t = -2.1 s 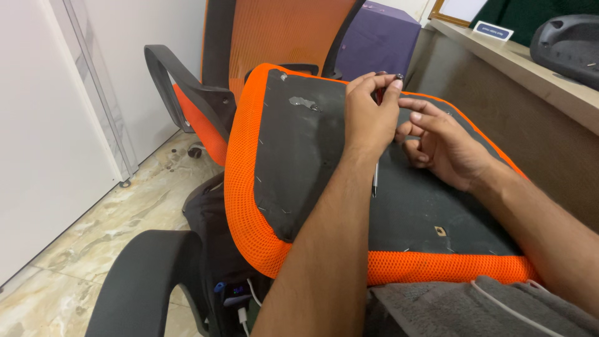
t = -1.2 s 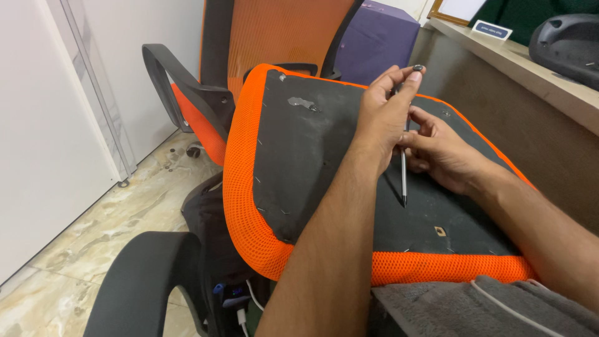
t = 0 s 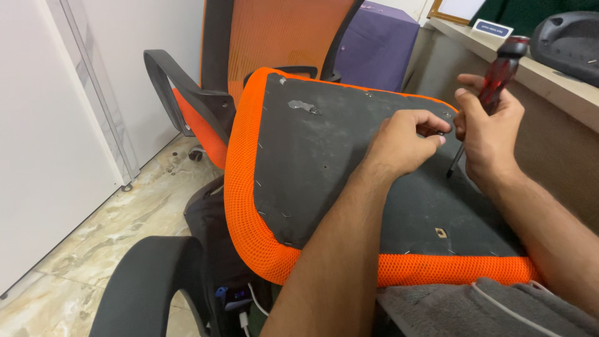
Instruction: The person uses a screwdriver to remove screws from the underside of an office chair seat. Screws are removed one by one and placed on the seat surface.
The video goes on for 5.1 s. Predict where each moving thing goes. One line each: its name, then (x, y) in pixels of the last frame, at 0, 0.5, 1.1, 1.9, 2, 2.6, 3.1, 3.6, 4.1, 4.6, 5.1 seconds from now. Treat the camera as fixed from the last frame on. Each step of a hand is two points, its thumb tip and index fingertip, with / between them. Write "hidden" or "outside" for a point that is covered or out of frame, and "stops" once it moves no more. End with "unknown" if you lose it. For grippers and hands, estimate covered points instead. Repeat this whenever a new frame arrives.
red and black screwdriver: (483, 108) (492, 109) (534, 115) (538, 116) (539, 114) (535, 114) (524, 105) (523, 110) (511, 103) (507, 102) (501, 101)
small black screw: (440, 134) (453, 151) (468, 171) (467, 166) (469, 166) (469, 163) (468, 162) (470, 161) (466, 161) stops
left hand: (443, 141)/(446, 130) (451, 160)/(451, 150) (467, 176)/(470, 169) (463, 175)/(466, 163) (464, 174)/(465, 162) (468, 175)/(466, 163) (463, 173)/(469, 159) (466, 171)/(471, 161) (470, 171)/(469, 160) (472, 174)/(468, 161) (468, 171)/(472, 158)
right hand: (460, 93)/(461, 83) (477, 98)/(464, 107) (527, 95)/(507, 107) (548, 89)/(522, 96) (550, 88)/(522, 99) (529, 90)/(510, 93) (527, 97)/(506, 97) (506, 99)/(498, 96) (518, 104)/(491, 89) (500, 106)/(497, 87) (507, 105)/(507, 96)

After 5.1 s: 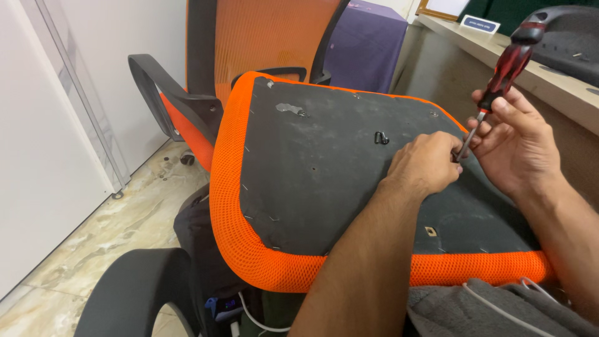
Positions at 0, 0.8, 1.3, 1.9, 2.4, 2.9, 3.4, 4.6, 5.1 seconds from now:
right hand: (496, 102)/(496, 94) (491, 105)/(497, 97) (487, 104)/(485, 85) (491, 102)/(494, 102) (491, 106)/(496, 96) (500, 96)/(490, 87) (505, 101)/(501, 83) (493, 104)/(501, 101) (493, 106)/(499, 89)

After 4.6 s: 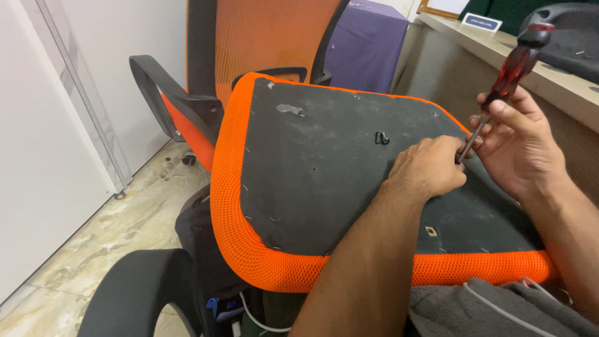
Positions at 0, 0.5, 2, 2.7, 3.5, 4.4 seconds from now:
right hand: (494, 104)/(502, 102) (493, 107)/(499, 89) (506, 109)/(499, 97) (493, 112)/(497, 92) (492, 108)/(489, 93) (484, 113)/(486, 96)

